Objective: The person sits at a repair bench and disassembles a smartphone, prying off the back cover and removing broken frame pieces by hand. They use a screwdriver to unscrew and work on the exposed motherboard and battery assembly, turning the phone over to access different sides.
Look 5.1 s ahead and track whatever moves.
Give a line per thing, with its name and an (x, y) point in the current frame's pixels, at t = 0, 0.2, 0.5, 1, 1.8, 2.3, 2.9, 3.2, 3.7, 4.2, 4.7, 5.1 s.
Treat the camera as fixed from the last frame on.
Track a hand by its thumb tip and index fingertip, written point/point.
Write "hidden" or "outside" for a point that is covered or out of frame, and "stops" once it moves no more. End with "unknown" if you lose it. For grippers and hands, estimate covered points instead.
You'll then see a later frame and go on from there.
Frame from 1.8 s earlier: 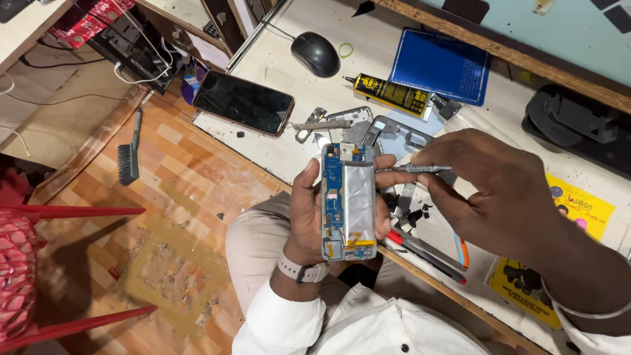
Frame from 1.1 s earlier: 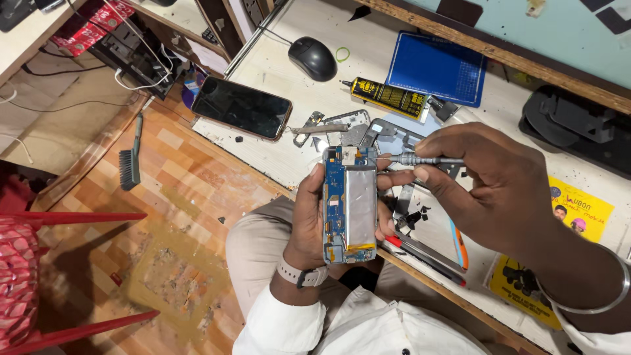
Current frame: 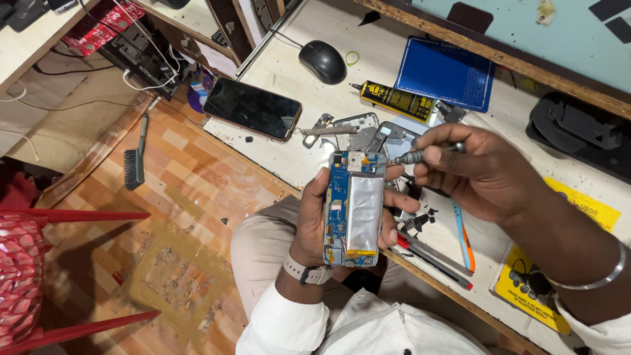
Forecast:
opened smartphone with blue motherboard and silver battery: (354, 209) (362, 210) (359, 211) (363, 219) (359, 210) (360, 205) (358, 205) (358, 203) (358, 205) (361, 205) (362, 206) (367, 207)
silver precision screwdriver: (424, 155) (446, 146) (460, 139) (451, 151) (440, 149) (415, 165) (404, 169) (403, 172) (402, 174) (400, 166) (415, 172) (415, 176)
small metal shield plate: (355, 161) (367, 162) (366, 163) (375, 181) (364, 169) (358, 157) (353, 156) (354, 154) (355, 155) (360, 156) (366, 158) (375, 158)
left hand: (322, 167)/(400, 168) (332, 167)/(405, 173) (330, 169)/(408, 173) (335, 185)/(406, 188) (327, 175)/(400, 172) (325, 163)/(393, 162) (322, 163)/(389, 158) (323, 160)/(390, 156) (320, 160)/(392, 188) (326, 161)/(396, 175) (332, 161)/(399, 172) (341, 161)/(402, 188)
right hand: (439, 150)/(423, 145) (456, 148)/(455, 138) (469, 127)/(467, 131) (467, 141)/(458, 144) (456, 146)/(447, 144) (430, 173)/(429, 157) (418, 176)/(416, 162) (410, 180)/(408, 164) (401, 180)/(394, 163) (403, 173)/(397, 158) (419, 187)/(405, 164) (410, 187)/(401, 168)

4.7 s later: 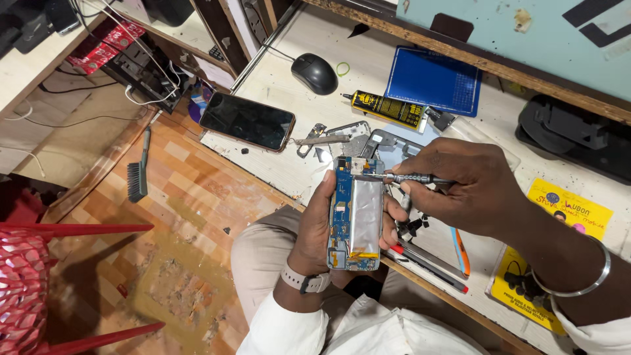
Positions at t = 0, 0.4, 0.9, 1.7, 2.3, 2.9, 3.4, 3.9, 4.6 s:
opened smartphone with blue motherboard and silver battery: (356, 213) (361, 214) (377, 221) (384, 225) (385, 223) (386, 227) (388, 221) stops
silver precision screwdriver: (406, 178) (407, 182) (422, 192) (406, 216) (410, 213) (410, 219) (437, 187) (410, 209) (433, 178)
small metal shield plate: (359, 166) (367, 166) (389, 174) hidden hidden hidden (403, 178) stops
left hand: (325, 170)/(391, 179) (334, 169)/(395, 194) (360, 174)/(411, 190) (376, 180)/(413, 209) (377, 173)/(418, 200) (389, 182)/(422, 221) (379, 171)/(421, 200) (374, 169)/(417, 210) (377, 170)/(417, 198)
right hand: (411, 192)/(397, 171) (403, 193)/(393, 174) (412, 188)/(407, 163) (403, 209)/(384, 176) (411, 208)/(389, 172) (400, 212)/(383, 168) (421, 194)/(414, 158) (411, 201)/(397, 177) (413, 181)/(417, 146)

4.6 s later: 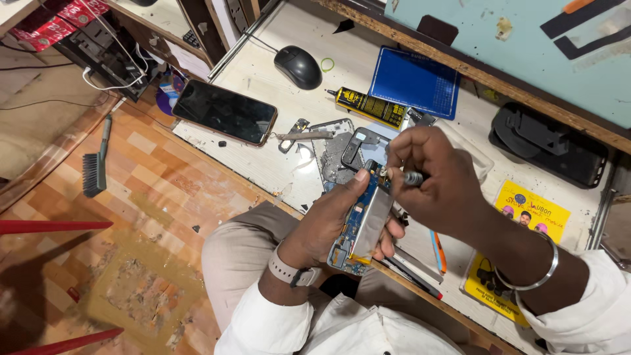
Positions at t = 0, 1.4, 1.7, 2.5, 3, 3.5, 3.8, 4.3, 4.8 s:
opened smartphone with blue motherboard and silver battery: (363, 220) (352, 222) (350, 221) (355, 220) (358, 199) (350, 215) (354, 223) stops
silver precision screwdriver: (410, 178) (434, 128) (422, 143) (460, 110) (453, 112) (441, 141) (408, 178) (403, 186) (411, 181)
small metal shield plate: (384, 176) (404, 146) hidden hidden hidden hidden (466, 134) stops
left hand: (357, 169)/(395, 198) (344, 171)/(397, 198) (338, 169)/(394, 195) (346, 168)/(383, 195) (346, 155)/(383, 181) (338, 166)/(390, 189) (342, 178)/(383, 223) (346, 185)/(381, 226) (336, 188)/(378, 216)
right hand: (391, 181)/(396, 146) (409, 140)/(405, 138) (414, 146)/(411, 125) (455, 127)/(457, 117) (444, 134)/(449, 126) (414, 150)/(417, 136) (380, 194)/(381, 170) (379, 199)/(383, 184) (384, 201)/(377, 191)

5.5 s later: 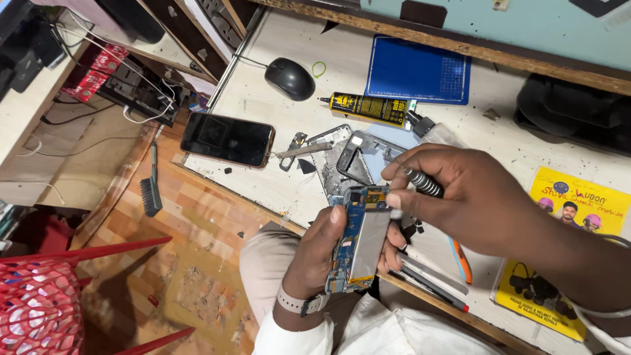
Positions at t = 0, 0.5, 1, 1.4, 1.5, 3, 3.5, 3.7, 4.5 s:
opened smartphone with blue motherboard and silver battery: (359, 240) (353, 226) (339, 208) (338, 199) (340, 197) (356, 199) (355, 195) (351, 197) (342, 198)
silver precision screwdriver: (422, 181) (432, 167) (400, 234) (392, 230) (399, 226) hidden (435, 180) (427, 197) (438, 176)
left hand: (331, 203)/(389, 217) (314, 192)/(376, 179) (291, 189)/(344, 156) (284, 192)/(327, 151) (286, 194)/(325, 151) (385, 227)/(334, 174) (379, 221)/(327, 171) (380, 224)/(326, 175) (368, 218)/(316, 181)
right hand: (395, 202)/(392, 189) (401, 201)/(400, 175) (383, 256)/(379, 235) (368, 271)/(373, 195) (374, 260)/(379, 190) (415, 213)/(394, 198) (413, 199)/(409, 176) (407, 212)/(404, 190) (443, 197)/(439, 160)

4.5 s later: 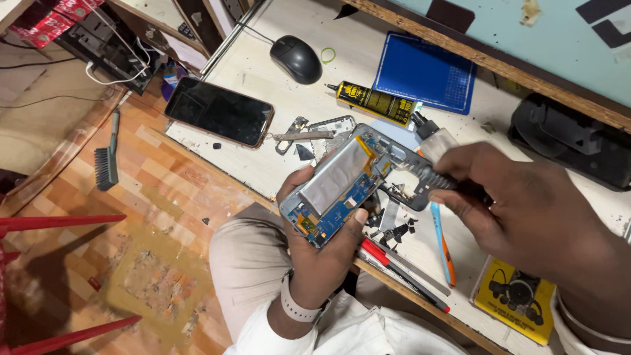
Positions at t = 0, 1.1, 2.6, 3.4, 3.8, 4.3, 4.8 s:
opened smartphone with blue motherboard and silver battery: (337, 190) (336, 192) (341, 189) (327, 183) (334, 171) stops
silver precision screwdriver: (436, 179) (417, 184) (412, 183) (441, 171) (411, 182) (431, 182) (501, 137)
left hand: (360, 214)/(312, 170) (359, 216)/(311, 170) (362, 214)/(321, 168) (355, 206)/(301, 165) (347, 197)/(307, 147) (352, 195)/(309, 150) (358, 196)/(309, 152)
right hand: (437, 201)/(439, 164) (423, 201)/(426, 174) (408, 199)/(410, 164) (442, 189)/(442, 167) (415, 190)/(417, 172) (434, 195)/(435, 175) (525, 119)/(523, 62)

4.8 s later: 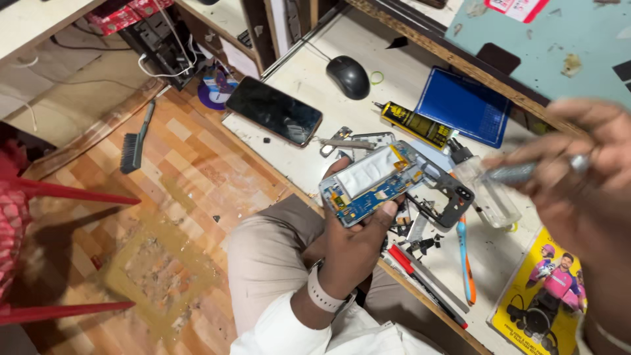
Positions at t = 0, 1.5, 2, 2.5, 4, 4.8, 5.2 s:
opened smartphone with blue motherboard and silver battery: (372, 183) (377, 183) (367, 188) (370, 184) (415, 218) (422, 229) (418, 230)
silver precision screwdriver: (532, 170) (478, 193) (465, 242) (468, 215) (424, 240) (427, 245) (430, 243)
left hand: (391, 207)/(350, 161) (394, 208)/(354, 161) (387, 211)/(344, 164) (388, 207)/(348, 160) (410, 253)/(402, 184) (422, 265)/(412, 192) (421, 266)/(408, 192)
right hand: (557, 156)/(558, 109) (456, 181)/(454, 161) (461, 212)/(439, 187) (464, 211)/(438, 180) (415, 259)/(419, 228) (426, 271)/(428, 232) (423, 272)/(421, 234)

